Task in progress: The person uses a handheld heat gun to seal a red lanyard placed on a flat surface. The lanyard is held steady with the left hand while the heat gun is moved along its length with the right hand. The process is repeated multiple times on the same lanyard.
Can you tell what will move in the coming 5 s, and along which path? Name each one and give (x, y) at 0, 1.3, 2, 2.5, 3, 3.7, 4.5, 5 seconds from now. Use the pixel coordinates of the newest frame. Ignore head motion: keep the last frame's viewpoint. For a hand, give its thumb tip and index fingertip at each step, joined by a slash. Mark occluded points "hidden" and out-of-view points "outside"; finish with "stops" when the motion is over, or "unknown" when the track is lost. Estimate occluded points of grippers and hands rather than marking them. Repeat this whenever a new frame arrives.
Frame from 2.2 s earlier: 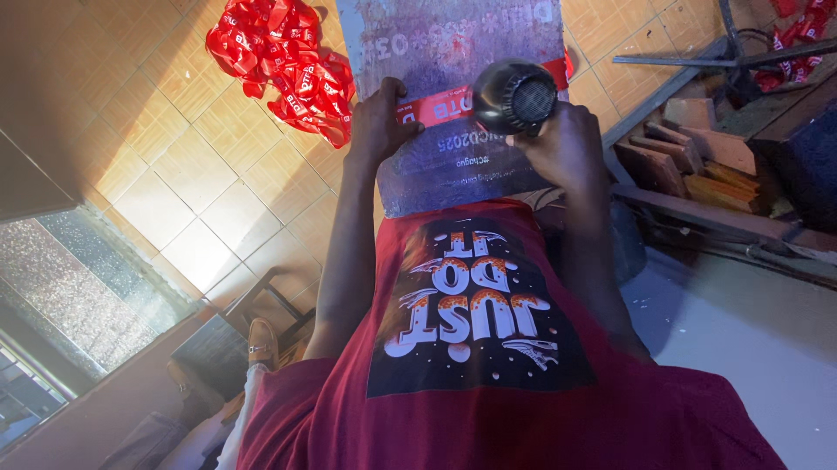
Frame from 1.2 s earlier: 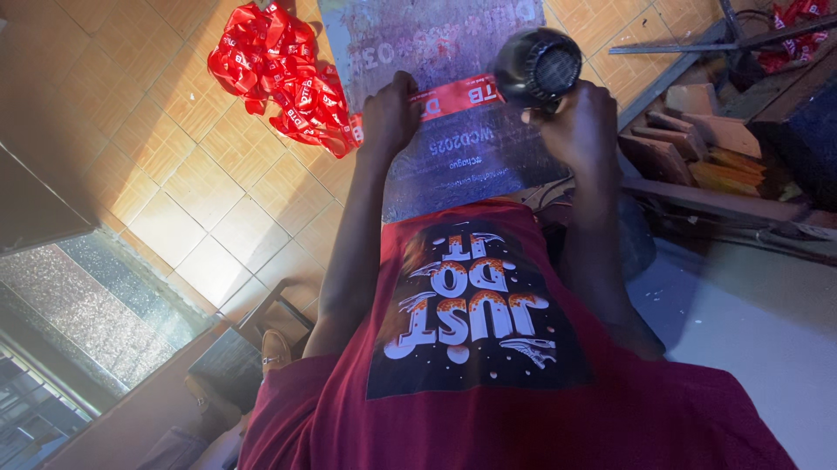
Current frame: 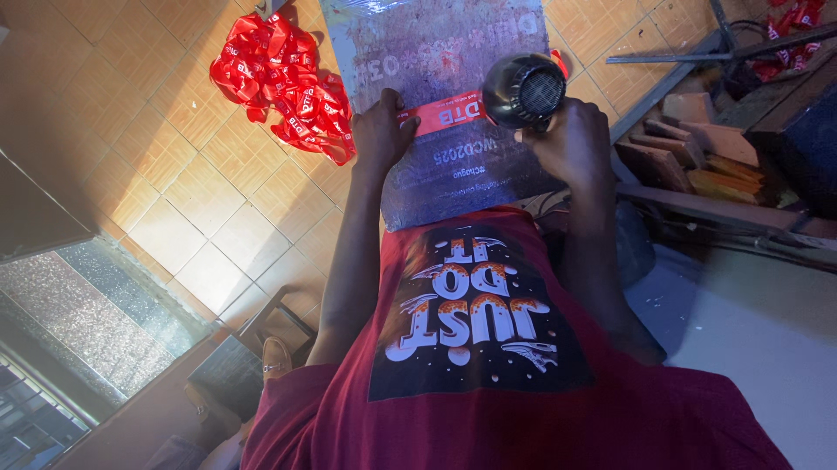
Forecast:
black heat gun: (524, 91) (479, 109) (478, 121) (525, 95) (519, 102) (510, 93) (510, 101) (493, 90)
red printed lanyard: (455, 111) (427, 117) (427, 115) (457, 116) (447, 108) (451, 109) (450, 109) (440, 113)
left hand: (416, 122)/(398, 109) (411, 118)/(397, 106) (423, 123)/(413, 108) (425, 125)/(419, 111) (371, 123)/(368, 111) (425, 119)/(420, 104) (429, 126)/(420, 103) (428, 125)/(418, 105)
right hand: (525, 130)/(544, 129) (483, 144)/(503, 138) (484, 154)/(503, 146) (526, 134)/(542, 131) (513, 139)/(536, 138) (514, 130)/(531, 129) (516, 136)/(536, 132) (491, 129)/(504, 122)

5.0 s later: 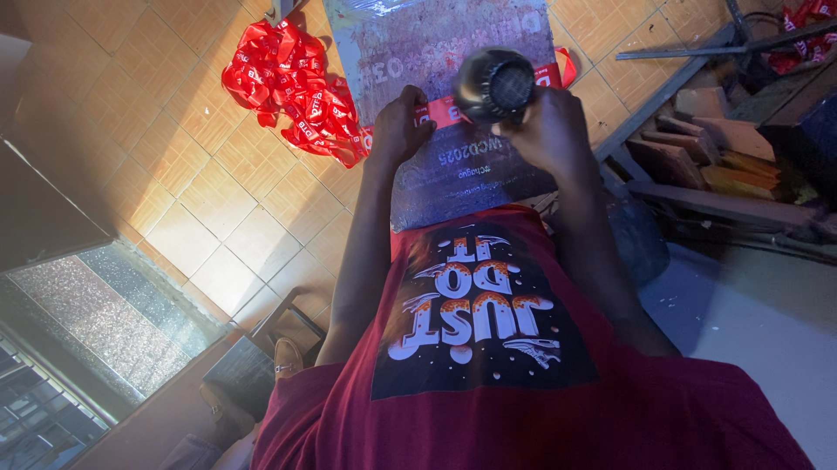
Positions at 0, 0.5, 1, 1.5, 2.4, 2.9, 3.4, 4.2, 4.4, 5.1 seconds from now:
black heat gun: (496, 87) (519, 89) (524, 90) (496, 93) (519, 95) (499, 111) (536, 98) (529, 84) (497, 95) (509, 106)
red printed lanyard: (445, 112) (457, 108) (454, 107) (446, 112) (459, 110) (446, 111) (468, 105) (461, 108) (446, 114) (454, 110)
left hand: (432, 124)/(422, 105) (435, 123)/(424, 103) (394, 129)/(383, 118) (437, 115)/(429, 101) (445, 128)/(429, 102) (446, 127)/(430, 102) (441, 129)/(432, 106) (420, 131)/(413, 110) (447, 124)/(435, 104) (443, 128)/(432, 102)
right hand: (494, 126)/(507, 119) (524, 124)/(541, 122) (529, 129)/(544, 128) (503, 129)/(516, 123) (518, 133)/(538, 125) (508, 142)/(524, 136) (535, 137)/(557, 130) (529, 123)/(545, 119) (504, 131)/(521, 125) (512, 141)/(530, 134)

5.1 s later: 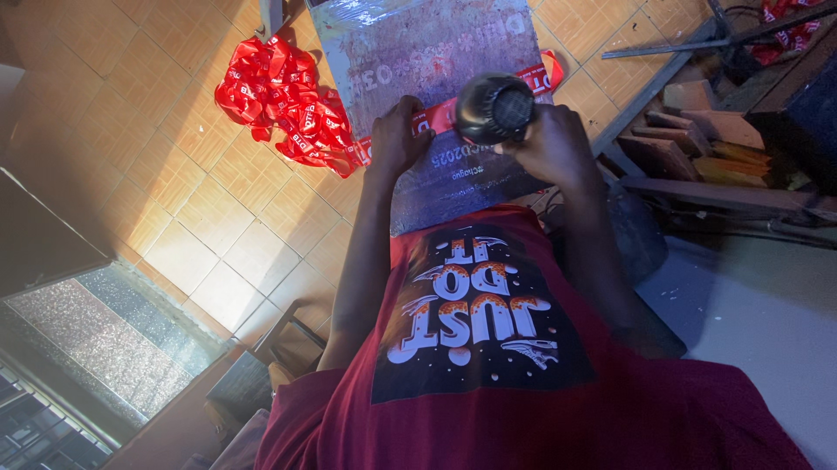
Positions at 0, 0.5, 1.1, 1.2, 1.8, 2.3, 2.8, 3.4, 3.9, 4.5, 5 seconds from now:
black heat gun: (494, 110) (511, 93) (511, 94) (525, 87) (669, 146) (530, 101) (524, 92) (517, 103) (488, 94) (451, 127) (520, 96)
red printed lanyard: (442, 116) (452, 114) (450, 116) (458, 112) (561, 124) (447, 109) (429, 112) (436, 113) (425, 118) (404, 123) (443, 109)
left hand: (432, 134)/(420, 110) (431, 136)/(419, 111) (428, 125)/(421, 114) (421, 127)/(417, 116) (534, 117)/(529, 108) (419, 113)/(415, 112) (371, 125)/(366, 123) (387, 126)/(379, 119) (386, 125)/(379, 124) (388, 123)/(384, 121) (407, 121)/(398, 111)
right hand: (499, 143)/(517, 136) (517, 128)/(537, 122) (513, 132)/(537, 128) (519, 130)/(544, 120) (620, 177)/(644, 156) (508, 143)/(525, 112) (505, 135)/(514, 115) (503, 146)/(515, 132) (479, 139)/(499, 126) (456, 161)/(476, 153) (513, 136)/(538, 130)

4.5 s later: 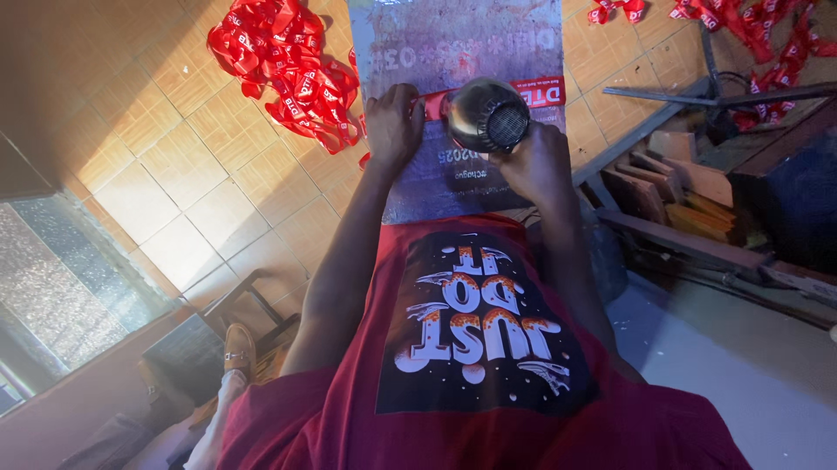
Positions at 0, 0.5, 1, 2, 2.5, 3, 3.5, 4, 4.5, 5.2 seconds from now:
black heat gun: (488, 117) (563, 102) (564, 100) (559, 100) (541, 106) (522, 102) (573, 100) (553, 113) (577, 104) (563, 94)
red printed lanyard: (435, 104) (477, 99) (477, 95) (477, 97) (471, 98) (456, 101) (473, 98) stops
left hand: (420, 101)/(415, 98) (438, 103)/(431, 91) (432, 88)/(438, 86) (445, 107)/(429, 89) (443, 107)/(429, 89) stops
right hand: (485, 153)/(507, 150) (547, 140)/(571, 140) (539, 138)/(565, 142) (536, 140)/(567, 136) (526, 145)/(556, 140) (513, 141)/(534, 134) (545, 140)/(569, 131) (523, 147)/(551, 147) (538, 141)/(550, 134) (552, 125)/(566, 112)

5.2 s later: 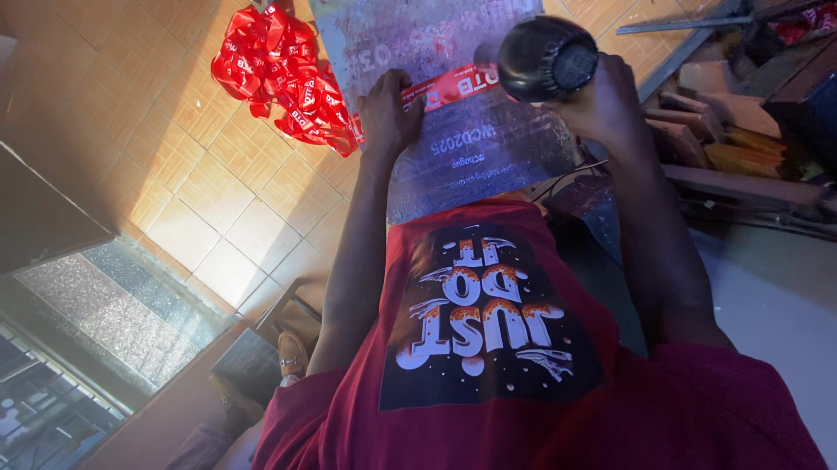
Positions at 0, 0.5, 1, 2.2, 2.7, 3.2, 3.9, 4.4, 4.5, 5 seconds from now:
black heat gun: (547, 60) (526, 83) (552, 65) (485, 71) (503, 83) (510, 74) (503, 78) (532, 60) (532, 58) (510, 62)
red printed lanyard: (454, 86) (441, 88) (442, 88) (426, 87) (439, 80) (440, 79) (436, 81) (455, 80) (448, 79) (442, 83)
left hand: (421, 98)/(406, 86) (417, 95)/(405, 86) (374, 108)/(364, 116) (399, 88)/(398, 85) (402, 86)/(397, 82) (400, 87)/(398, 82) (404, 87)/(397, 80) (427, 88)/(426, 77) (407, 88)/(404, 84) (420, 90)/(411, 85)
right hand: (540, 96)/(553, 79) (516, 126)/(542, 116) (529, 111)/(554, 91) (480, 110)/(503, 102) (496, 124)/(523, 112) (501, 116)/(534, 105) (492, 121)/(525, 100) (516, 103)/(543, 99) (517, 102)/(546, 99) (501, 104)/(522, 97)

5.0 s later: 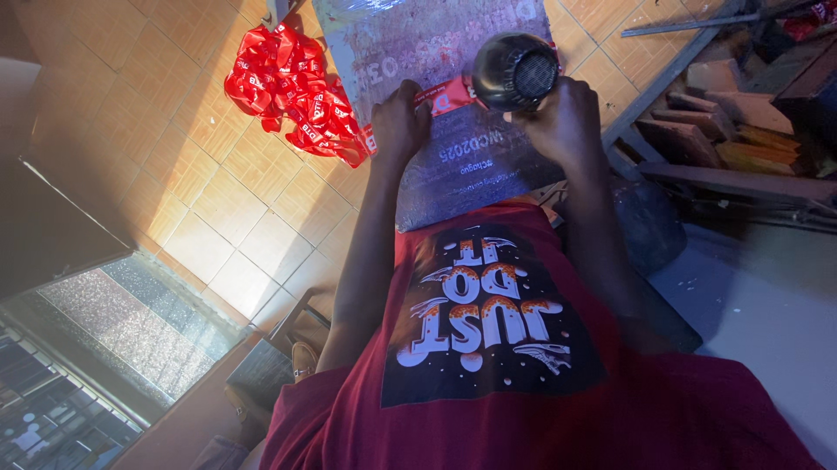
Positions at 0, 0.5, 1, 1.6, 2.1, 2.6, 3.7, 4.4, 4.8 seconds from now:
black heat gun: (515, 73) (535, 67) (556, 68) (510, 92) (546, 67) (552, 67) (480, 98) (480, 107) (498, 114)
red printed lanyard: (449, 95) (460, 91) (466, 90) (446, 97) (462, 91) (456, 96) (430, 119) (426, 118) (441, 112)
left hand: (428, 103)/(418, 98) (427, 102)/(418, 98) (426, 104)/(416, 100) (422, 100)/(416, 98) (429, 106)/(418, 101) (395, 117)/(391, 111) (406, 112)/(407, 112) (402, 118)/(401, 108) (399, 117)/(399, 110)
right hand: (508, 113)/(528, 106) (519, 111)/(549, 104) (539, 115)/(565, 104) (506, 132)/(527, 117) (530, 112)/(558, 104) (533, 112)/(564, 112) (482, 135)/(502, 123) (480, 142)/(504, 137) (493, 151)/(518, 143)

